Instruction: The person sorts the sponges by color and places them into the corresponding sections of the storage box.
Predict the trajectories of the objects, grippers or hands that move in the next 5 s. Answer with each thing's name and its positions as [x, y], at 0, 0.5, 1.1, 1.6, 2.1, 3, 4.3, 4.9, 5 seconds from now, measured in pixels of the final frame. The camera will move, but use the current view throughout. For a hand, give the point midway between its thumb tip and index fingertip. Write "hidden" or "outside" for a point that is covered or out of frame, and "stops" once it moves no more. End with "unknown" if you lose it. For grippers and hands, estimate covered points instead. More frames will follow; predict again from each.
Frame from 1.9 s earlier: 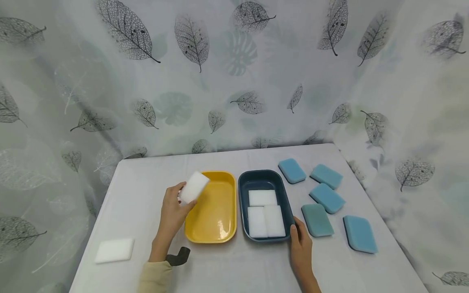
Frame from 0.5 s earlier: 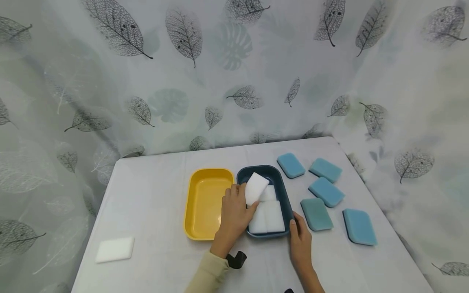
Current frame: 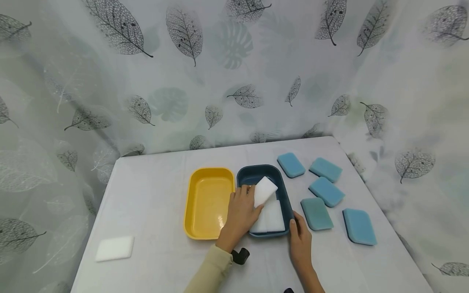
white sponge: [114, 248] [114, 248] [114, 248] [114, 248] [114, 248] [114, 248] [112, 246] [118, 241] [119, 238]
left hand: [260, 195] [261, 199] [261, 200] [261, 198] [231, 199] [154, 216] [115, 242] [120, 242] [122, 240]

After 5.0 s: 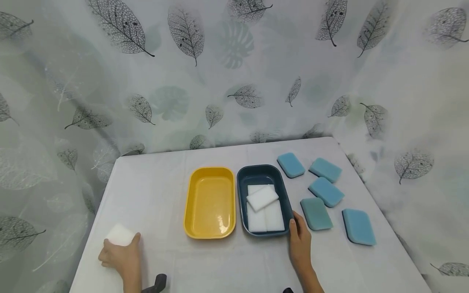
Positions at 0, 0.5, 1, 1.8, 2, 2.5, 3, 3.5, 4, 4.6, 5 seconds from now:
white sponge: [119, 237] [137, 223] [165, 206] [214, 200] [231, 206] [261, 215] [268, 219] stops
left hand: [122, 239] [138, 224] [164, 211] [213, 209] [229, 214] [257, 219] [265, 227] [264, 227] [265, 227] [261, 223] [239, 213]

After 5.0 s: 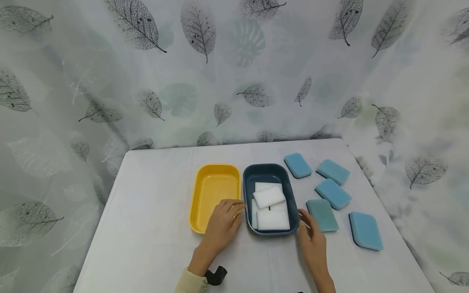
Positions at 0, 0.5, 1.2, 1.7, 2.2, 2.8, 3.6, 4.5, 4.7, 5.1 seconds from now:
teal-green sponge: [322, 215] [321, 215] [322, 214] [298, 200] [236, 210] [215, 217] stops
left hand: [246, 211] [191, 205] [195, 213] stops
right hand: [304, 215] [322, 226] [326, 228] [304, 215] [247, 223] [226, 220] [224, 226] [254, 186] [266, 174] [294, 158]

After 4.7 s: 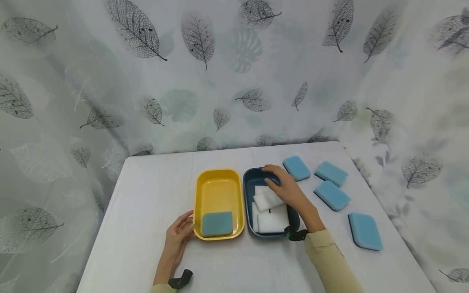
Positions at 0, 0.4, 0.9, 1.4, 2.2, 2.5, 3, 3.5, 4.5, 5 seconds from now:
blue sponge: [296, 168] [296, 168] [296, 167] [295, 167] [291, 159] [284, 155] [263, 160] [243, 166] [219, 195] [219, 200]
right hand: [266, 176] [293, 160] [296, 172] [296, 172] [295, 165] [287, 163] [269, 168] [250, 175] [227, 199] [224, 203]

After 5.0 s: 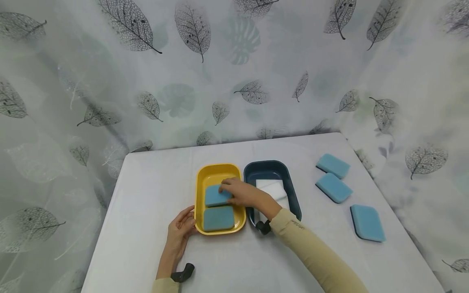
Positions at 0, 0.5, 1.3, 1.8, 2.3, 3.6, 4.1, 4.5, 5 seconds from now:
blue sponge: [333, 187] [333, 187] [333, 187] [333, 187] [333, 187] [325, 180] [297, 169] [270, 163] [244, 167]
right hand: [225, 198] [224, 202] [224, 197] [242, 179] [295, 171] [330, 184] [301, 173] [274, 167] [251, 170]

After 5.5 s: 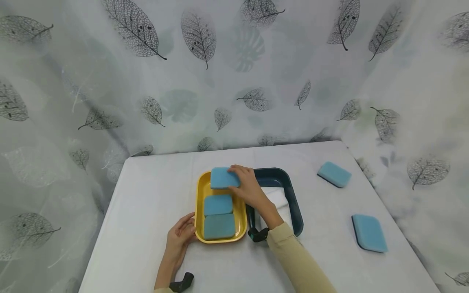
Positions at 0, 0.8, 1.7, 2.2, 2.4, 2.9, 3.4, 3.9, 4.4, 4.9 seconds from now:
blue sponge: [225, 178] [217, 183] stops
right hand: [230, 179] [222, 182] [221, 187] [228, 177] [239, 169] [281, 156] [320, 154] [356, 163] [354, 175] [351, 176]

